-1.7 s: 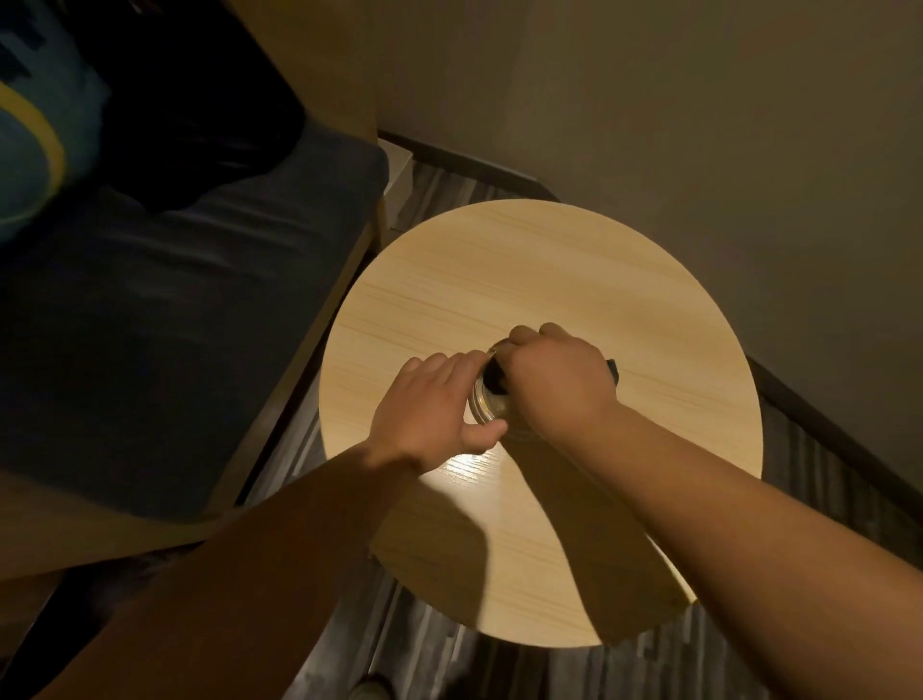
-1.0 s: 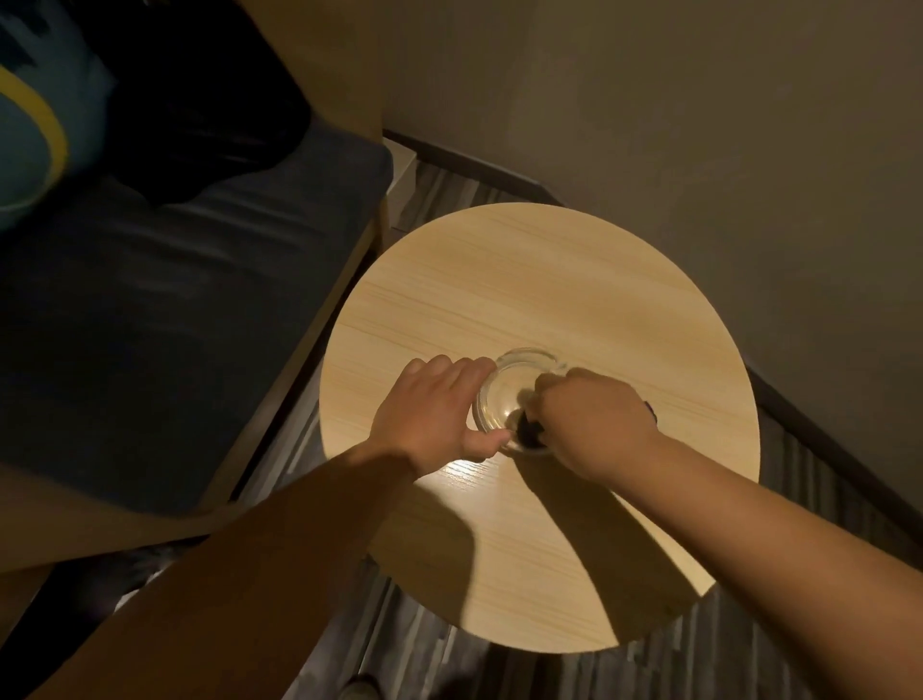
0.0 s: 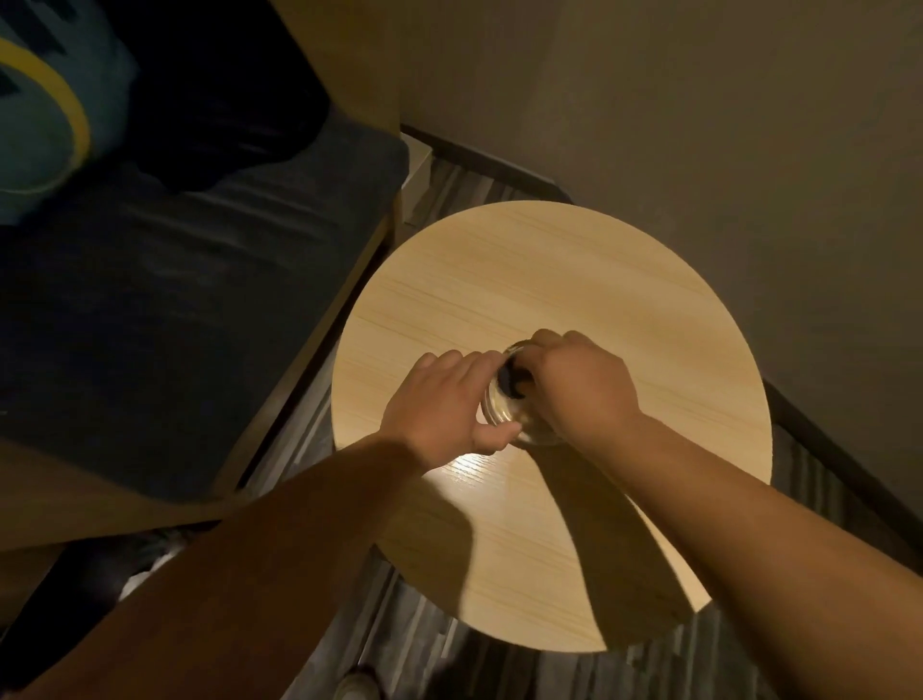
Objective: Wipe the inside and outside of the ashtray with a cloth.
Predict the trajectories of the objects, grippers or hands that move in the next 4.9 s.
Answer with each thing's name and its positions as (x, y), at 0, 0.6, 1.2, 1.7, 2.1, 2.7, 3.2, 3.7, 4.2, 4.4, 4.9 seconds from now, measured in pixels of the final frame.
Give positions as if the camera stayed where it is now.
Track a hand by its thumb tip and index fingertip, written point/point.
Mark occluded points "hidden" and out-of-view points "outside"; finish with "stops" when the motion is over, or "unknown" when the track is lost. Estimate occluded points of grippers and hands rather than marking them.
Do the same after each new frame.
clear glass ashtray: (531, 393) (532, 389) (526, 379) (525, 380) (529, 379) (535, 384) (531, 383) (533, 378) (547, 391) (549, 395) (559, 395)
dark blue cloth: (512, 378) (537, 385) (502, 371) (502, 365) (528, 401) (619, 362) (580, 346) (583, 407) (583, 343) (581, 342) (622, 406)
left hand: (512, 423)/(498, 367) (515, 422)/(495, 357) (511, 414)/(493, 363) (511, 413)/(491, 367) (512, 416)/(489, 353) (516, 417)/(495, 355) (515, 416)/(492, 354) (517, 419)/(480, 365) (537, 325)/(517, 326) (543, 339)/(521, 339) (507, 362)/(509, 351)
right hand: (520, 391)/(513, 368) (550, 384)/(555, 380) (515, 391)/(496, 387) (516, 379)/(510, 358) (540, 397)/(552, 405) (614, 341)/(610, 343) (586, 339)/(571, 359) (586, 398)/(576, 411) (582, 348)/(575, 343) (580, 348)/(573, 342) (620, 404)/(608, 414)

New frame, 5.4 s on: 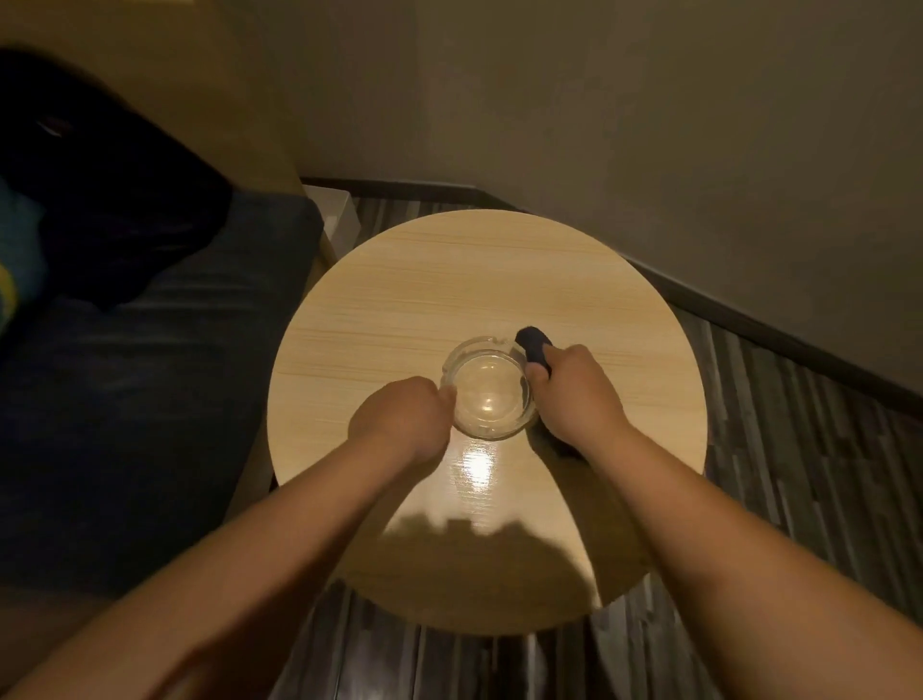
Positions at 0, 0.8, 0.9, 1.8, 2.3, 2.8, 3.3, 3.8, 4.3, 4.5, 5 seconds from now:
clear glass ashtray: (489, 387) (505, 388) (507, 391) (505, 396) (508, 393) (492, 386) (504, 388) (503, 392) (482, 392) stops
dark blue cloth: (537, 354) (529, 333) (547, 349) (515, 338) (545, 348) (549, 372) (508, 331) (557, 369) (627, 420) (626, 353) (630, 431)
left hand: (444, 377)/(429, 409) (463, 356)/(451, 365) (459, 363)/(450, 371) (480, 349)/(462, 354) (466, 363)/(458, 362) (446, 371)/(435, 390) (470, 348)/(453, 354) (456, 365)/(446, 370) (437, 362)/(421, 369) stops
right hand: (537, 359)/(539, 366) (532, 342)/(530, 338) (551, 356)/(549, 356) (520, 347)/(521, 349) (547, 354)/(545, 365) (545, 377)/(545, 386) (515, 337)/(511, 339) (555, 377)/(554, 380) (630, 403)/(607, 389) (646, 394)/(627, 357) (580, 482)/(588, 439)

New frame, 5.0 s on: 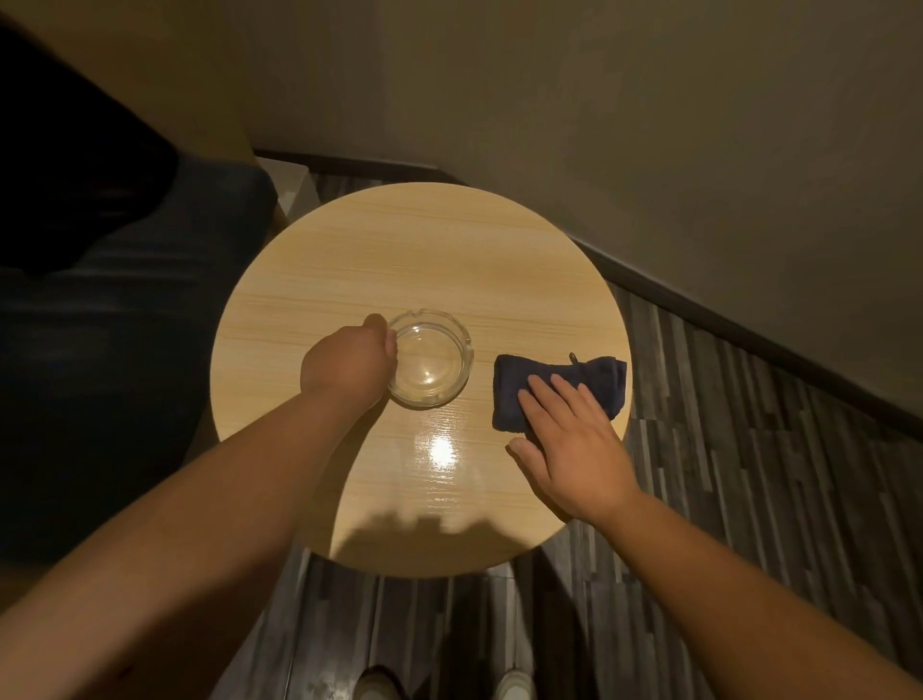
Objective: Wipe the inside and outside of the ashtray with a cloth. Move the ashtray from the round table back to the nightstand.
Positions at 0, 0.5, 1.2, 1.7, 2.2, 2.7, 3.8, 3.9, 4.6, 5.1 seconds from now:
clear glass ashtray: (425, 358) (423, 358) (424, 358) (350, 334) outside hidden hidden hidden hidden outside
dark blue cloth: (558, 390) (580, 383) (580, 383) (580, 383) hidden hidden hidden hidden hidden hidden
left hand: (386, 325)/(369, 338) (404, 379)/(374, 320) (419, 403)/(385, 313) (347, 401)/(291, 276) outside unknown
right hand: (514, 438)/(525, 401) (434, 416)/(461, 316) (431, 411)/(452, 316) (368, 406)/(386, 273) outside unknown

